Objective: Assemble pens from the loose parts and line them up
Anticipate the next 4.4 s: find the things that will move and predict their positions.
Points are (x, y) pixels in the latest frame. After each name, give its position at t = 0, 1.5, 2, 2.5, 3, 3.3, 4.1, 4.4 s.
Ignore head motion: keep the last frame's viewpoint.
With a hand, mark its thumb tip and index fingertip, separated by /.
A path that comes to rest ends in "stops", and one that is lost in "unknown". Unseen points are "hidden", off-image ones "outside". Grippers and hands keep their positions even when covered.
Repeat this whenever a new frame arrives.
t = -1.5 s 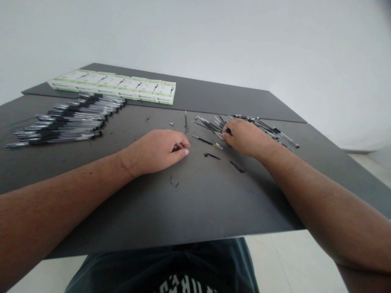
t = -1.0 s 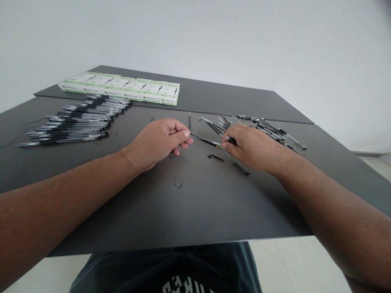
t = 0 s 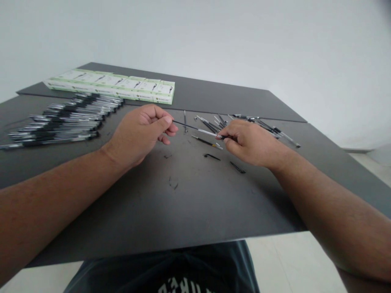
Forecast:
clear pen barrel with black grip: (225, 138) (225, 140) (219, 145) (211, 152) (211, 153) (210, 154) (209, 158) (205, 157)
thin black ink refill: (194, 128) (194, 130) (199, 140) (196, 150) hidden hidden hidden hidden
left hand: (175, 120)/(170, 124) (176, 121)/(171, 125) (185, 139)/(184, 138) (194, 155)/(193, 150) (191, 156)/(189, 153) (189, 157)/(189, 155) (189, 157)/(188, 158) (189, 158)/(188, 159)
right hand: (226, 141)/(216, 140) (225, 143)/(214, 143) (217, 149)/(208, 146) (212, 155)/(206, 153) (211, 157)/(206, 154) (211, 158)/(206, 155) (212, 162)/(203, 157) (208, 160)/(201, 158)

